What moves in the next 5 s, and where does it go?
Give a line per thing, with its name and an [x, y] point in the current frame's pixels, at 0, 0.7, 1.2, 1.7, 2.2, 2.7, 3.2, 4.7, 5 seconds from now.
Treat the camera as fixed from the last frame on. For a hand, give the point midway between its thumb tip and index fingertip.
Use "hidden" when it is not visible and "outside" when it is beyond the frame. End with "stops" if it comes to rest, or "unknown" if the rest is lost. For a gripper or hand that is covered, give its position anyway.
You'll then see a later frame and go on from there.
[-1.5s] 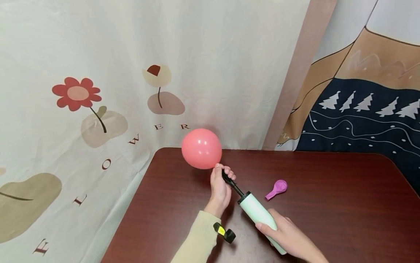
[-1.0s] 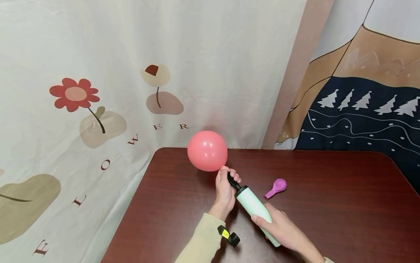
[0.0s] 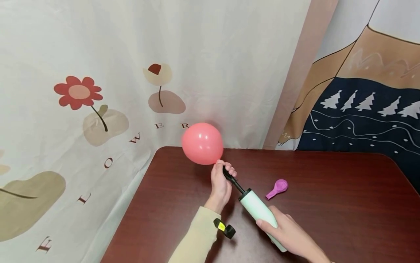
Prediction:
inflated pink balloon: [202, 143] [196, 139] [196, 145] [212, 147] [211, 152] [199, 144] [199, 146] [211, 151] [211, 151]
mint green balloon pump: [258, 211] [258, 210] [258, 216] [255, 207] [256, 209] [266, 217] [294, 208] [322, 210] [323, 210]
left hand: [218, 162] [210, 156] [210, 161] [226, 169] [224, 169] [213, 163] [213, 165] [224, 172] [224, 172]
right hand: [255, 219] [256, 219] [256, 225] [251, 215] [254, 218] [265, 225] [291, 214] [323, 218] [323, 215]

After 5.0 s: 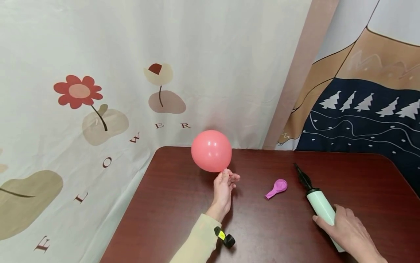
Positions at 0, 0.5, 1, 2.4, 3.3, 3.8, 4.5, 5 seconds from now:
inflated pink balloon: [211, 151] [221, 152] [228, 153] [224, 151] [222, 155] [230, 161] [247, 181] [243, 195]
left hand: [224, 172] [233, 172] [241, 173] [241, 172] [243, 174] [248, 172] [250, 179] [255, 179]
right hand: [322, 215] [270, 190] [239, 179] [249, 187] [252, 188] [250, 181] [258, 180] [258, 182]

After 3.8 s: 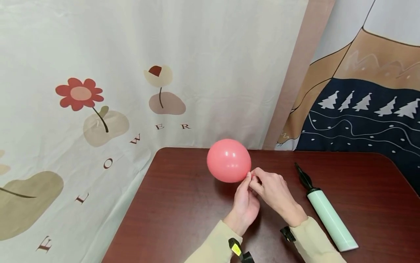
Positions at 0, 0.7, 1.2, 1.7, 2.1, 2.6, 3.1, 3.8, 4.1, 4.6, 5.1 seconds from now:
inflated pink balloon: [229, 161] [247, 181] [243, 194] [234, 191] [235, 196] [235, 204] [233, 203] [226, 190] [224, 191] [235, 217] [244, 223]
left hand: [247, 172] [250, 178] [254, 179] [253, 183] [251, 184] [249, 185] [248, 187] [244, 183] [240, 185] [243, 199] [232, 177]
right hand: [250, 181] [257, 179] [257, 181] [258, 183] [250, 178] [247, 180] [255, 187] [264, 185] [272, 184] [276, 177] [251, 185]

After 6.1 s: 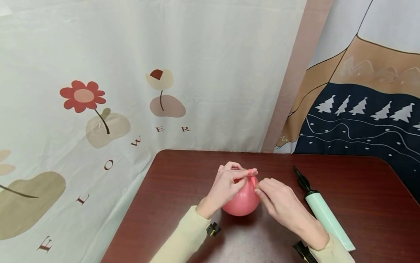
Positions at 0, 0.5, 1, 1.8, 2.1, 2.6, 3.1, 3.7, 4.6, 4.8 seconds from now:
inflated pink balloon: [240, 195] [236, 187] [244, 201] [251, 216] [250, 219] [249, 223] [247, 229] [250, 226] [255, 220] [255, 221]
left hand: [247, 175] [254, 182] [251, 185] [247, 182] [245, 184] [243, 186] [243, 193] [248, 195] [247, 184] [248, 185]
right hand: [251, 194] [250, 188] [248, 185] [246, 181] [246, 182] [245, 184] [246, 193] [252, 197] [249, 183] [250, 185]

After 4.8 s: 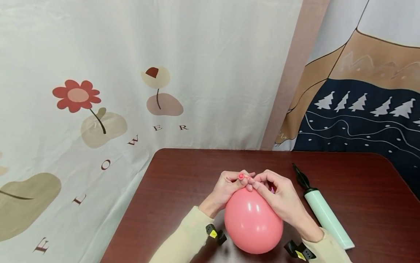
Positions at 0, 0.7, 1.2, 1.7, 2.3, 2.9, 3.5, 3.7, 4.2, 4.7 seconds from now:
inflated pink balloon: [253, 221] [255, 228] [253, 231] [245, 207] [255, 216] [256, 209] [259, 210] [259, 209] [255, 214] [248, 219]
left hand: [246, 184] [250, 196] [250, 195] [233, 174] [245, 180] [250, 180] [252, 181] [253, 178] [250, 181] [245, 185]
right hand: [248, 185] [254, 197] [252, 199] [268, 178] [244, 181] [255, 185] [250, 179] [254, 178] [253, 185] [248, 191]

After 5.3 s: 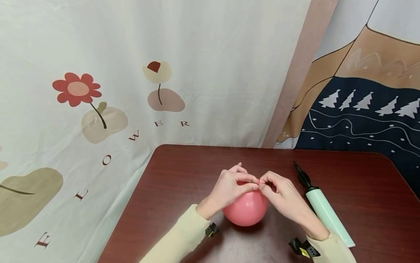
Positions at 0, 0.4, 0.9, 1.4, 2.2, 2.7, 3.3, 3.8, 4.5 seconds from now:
inflated pink balloon: [245, 204] [241, 210] [247, 217] [251, 211] [252, 205] [249, 202] [251, 196] stops
left hand: [254, 185] [250, 186] [247, 188] [248, 185] [250, 179] [248, 169] [250, 181] [241, 180] [244, 170]
right hand: [254, 187] [252, 188] [249, 185] [252, 183] [253, 181] [252, 181] [254, 181] [255, 182] [245, 183]

